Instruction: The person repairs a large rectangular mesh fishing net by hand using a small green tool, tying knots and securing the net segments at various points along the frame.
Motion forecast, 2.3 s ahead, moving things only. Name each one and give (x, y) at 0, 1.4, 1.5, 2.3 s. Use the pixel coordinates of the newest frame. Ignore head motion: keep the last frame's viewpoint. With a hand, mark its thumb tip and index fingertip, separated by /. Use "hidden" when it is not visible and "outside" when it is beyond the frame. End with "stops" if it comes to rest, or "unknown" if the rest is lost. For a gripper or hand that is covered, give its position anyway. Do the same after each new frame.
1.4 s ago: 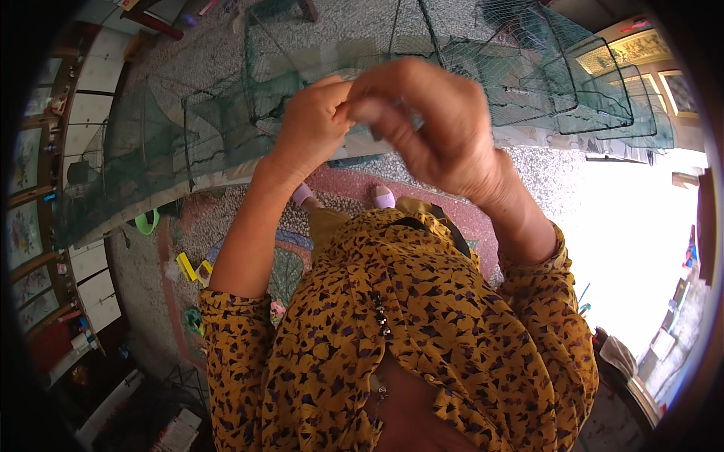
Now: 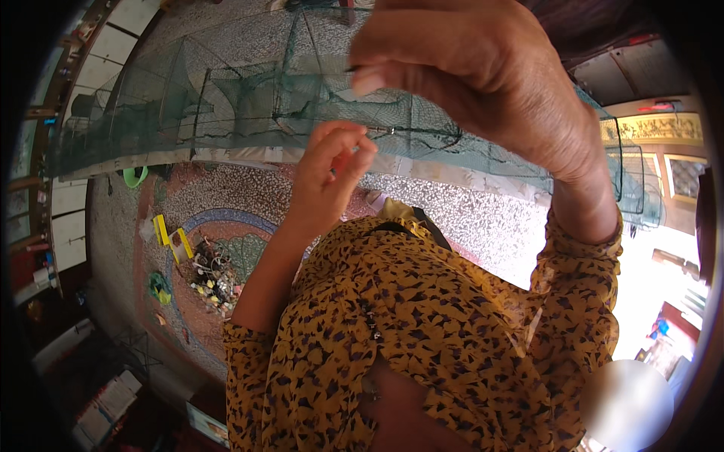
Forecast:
small green netting needle: hidden (395, 67) (393, 69) (410, 55)
left hand: (374, 157)/(374, 151) (324, 151)/(334, 147) (325, 150)/(335, 147) (373, 119)/(376, 120)
right hand: (378, 102)/(386, 75) (383, 135)/(373, 136) (382, 139)/(373, 140) outside

